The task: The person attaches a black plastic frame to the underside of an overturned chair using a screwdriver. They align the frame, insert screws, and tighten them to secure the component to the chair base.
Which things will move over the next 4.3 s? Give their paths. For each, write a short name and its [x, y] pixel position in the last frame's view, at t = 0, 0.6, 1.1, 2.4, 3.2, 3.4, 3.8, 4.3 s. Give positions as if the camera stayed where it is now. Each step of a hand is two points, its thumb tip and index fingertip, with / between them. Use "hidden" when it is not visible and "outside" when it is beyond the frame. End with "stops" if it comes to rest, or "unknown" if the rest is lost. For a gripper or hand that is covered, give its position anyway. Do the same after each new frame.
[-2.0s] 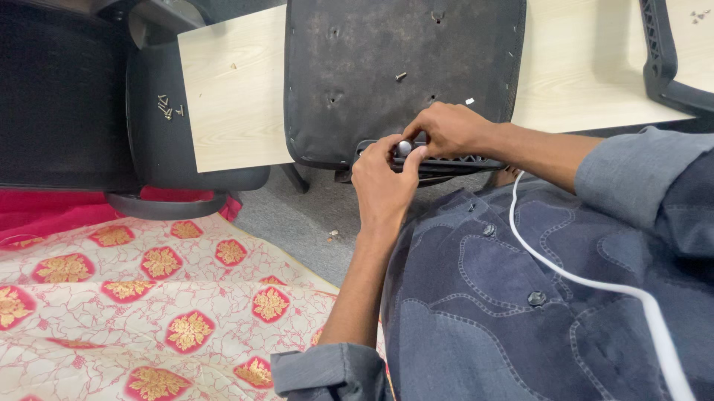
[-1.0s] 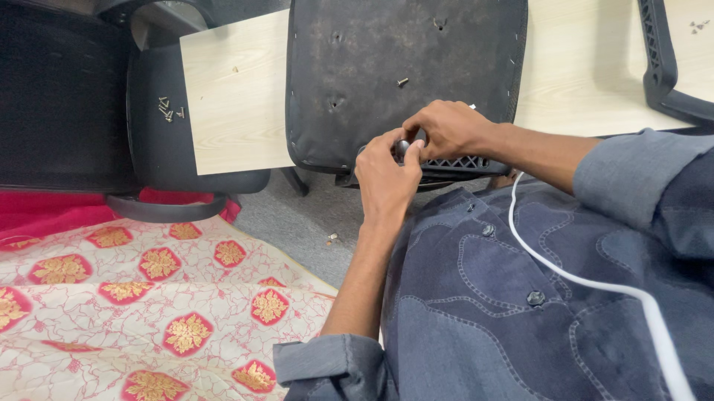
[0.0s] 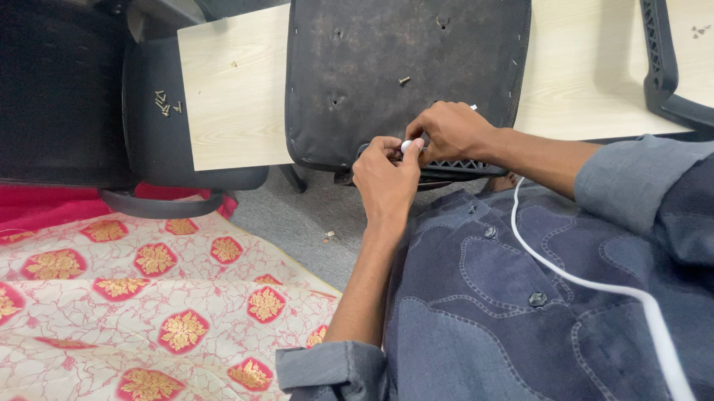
left hand: [417, 142]/[401, 146] [415, 145]/[402, 135] [411, 149]/[406, 133] [413, 145]/[396, 144] [409, 142]/[398, 141] [406, 144]/[397, 132] [413, 143]/[394, 143] [404, 151]/[397, 134]
right hand: [422, 162]/[413, 143] [421, 157]/[416, 139] [416, 162]/[395, 141] [412, 164]/[406, 144] [412, 156]/[410, 144] [409, 157]/[388, 138] [412, 153]/[403, 142] [409, 160]/[391, 142]

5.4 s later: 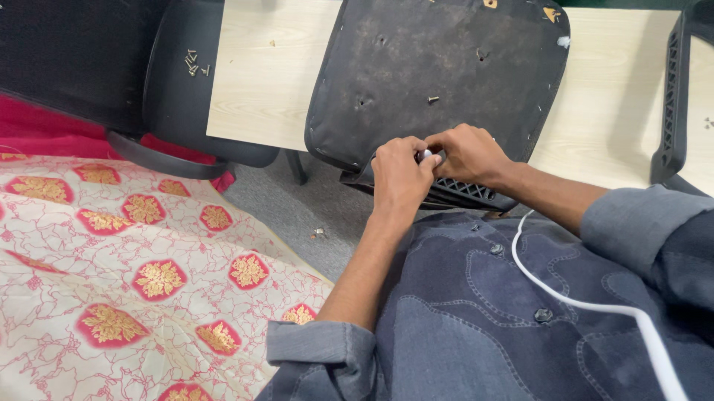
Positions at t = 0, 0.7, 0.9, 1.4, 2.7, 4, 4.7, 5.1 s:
right hand: [434, 167]/[420, 150] [437, 160]/[429, 150] [436, 165]/[435, 152] [436, 162]/[423, 145] [431, 169]/[416, 148] [440, 171]/[423, 151] [436, 167]/[426, 152] [447, 167]/[436, 153]

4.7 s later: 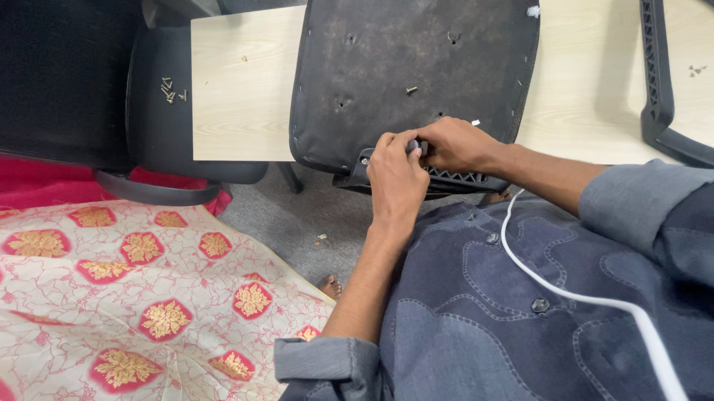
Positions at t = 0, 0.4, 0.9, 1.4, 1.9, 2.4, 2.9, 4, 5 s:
left hand: [416, 150]/[415, 136] [425, 149]/[413, 142] [424, 151]/[416, 134] [421, 148]/[420, 139] [427, 150]/[414, 143] [428, 149]/[414, 138] [422, 148]/[415, 135] [416, 148]/[417, 137] [430, 152]/[417, 144]
right hand: [420, 160]/[409, 146] [431, 158]/[418, 146] [428, 159]/[411, 142] [422, 164]/[411, 151] [428, 161]/[415, 148] [430, 158]/[420, 146] [428, 157]/[416, 148] [420, 162]/[409, 149] [434, 163]/[427, 149]

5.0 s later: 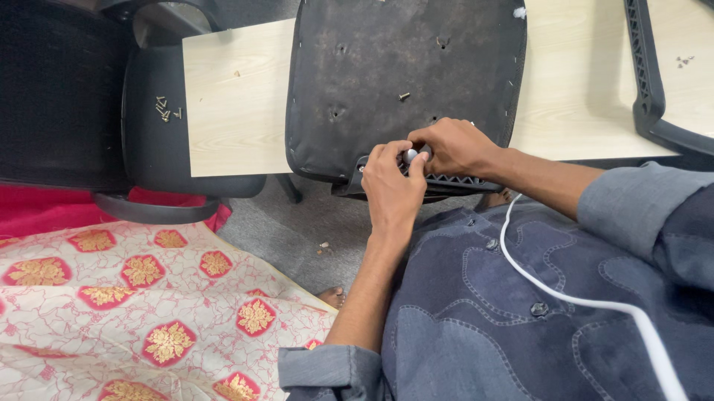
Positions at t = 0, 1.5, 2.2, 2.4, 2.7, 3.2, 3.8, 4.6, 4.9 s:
left hand: [422, 155]/[409, 147] [405, 158]/[397, 142] stops
right hand: [427, 164]/[419, 151] [414, 165]/[399, 147] [413, 162]/[394, 144] [412, 166]/[396, 149] [409, 165]/[391, 147] [406, 169]/[392, 153] [405, 170]/[389, 148] [412, 161]/[397, 147] [413, 161]/[403, 150]

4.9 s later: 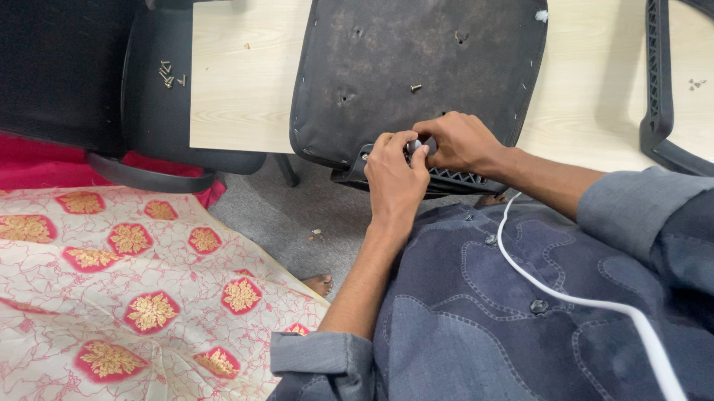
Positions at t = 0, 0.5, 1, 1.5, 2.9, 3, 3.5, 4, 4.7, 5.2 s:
black T-handle screwdriver with white cap: [418, 146] [417, 145] [422, 147] [426, 141] [421, 151] [422, 151] [411, 146] [413, 147] [414, 151] [404, 155]
left hand: [422, 149]/[412, 137] [414, 149]/[419, 134] [425, 150]/[421, 136] [433, 144]/[420, 134] [429, 154]/[420, 139] [426, 157]/[421, 141] [419, 148]/[408, 137] [410, 153]/[414, 138] [417, 153]/[410, 141] [405, 158]/[397, 143]
right hand: [426, 156]/[416, 144] [419, 161]/[407, 143] [430, 162]/[416, 145] [431, 156]/[422, 138] [432, 161]/[426, 147] [431, 164]/[425, 147] [427, 156]/[414, 138] [423, 159]/[411, 140] [420, 161]/[416, 145] [413, 163]/[403, 143]

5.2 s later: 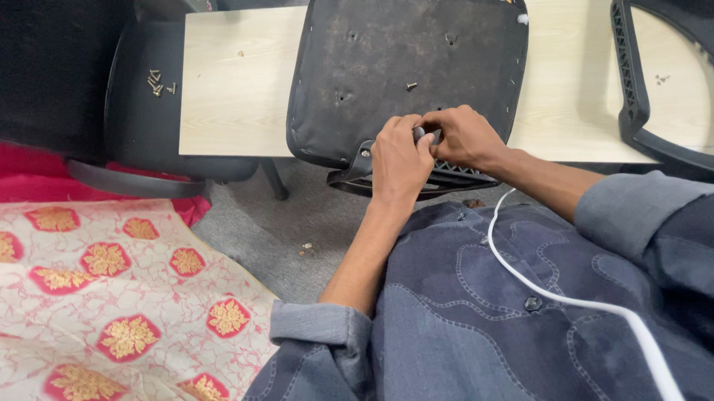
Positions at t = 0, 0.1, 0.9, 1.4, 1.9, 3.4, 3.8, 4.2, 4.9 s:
black T-handle screwdriver with white cap: [423, 135] [421, 136] [423, 131] [424, 132] [433, 134] [427, 131] [428, 128] [433, 131] [445, 130]
left hand: [427, 135]/[419, 120] [427, 136]/[416, 129] [433, 137]/[420, 128] [422, 138]/[427, 119] [435, 139]/[432, 121] [432, 129]/[428, 118] [440, 131]/[427, 108] [439, 131]/[441, 118] [458, 135]/[443, 127]
right hand: [430, 144]/[419, 125] [427, 149]/[421, 131] [432, 145]/[423, 129] [427, 147]/[415, 128] [436, 145]/[425, 126] [432, 141]/[421, 121] [434, 142]/[428, 126] [435, 143]/[428, 133] [450, 143]/[437, 127]

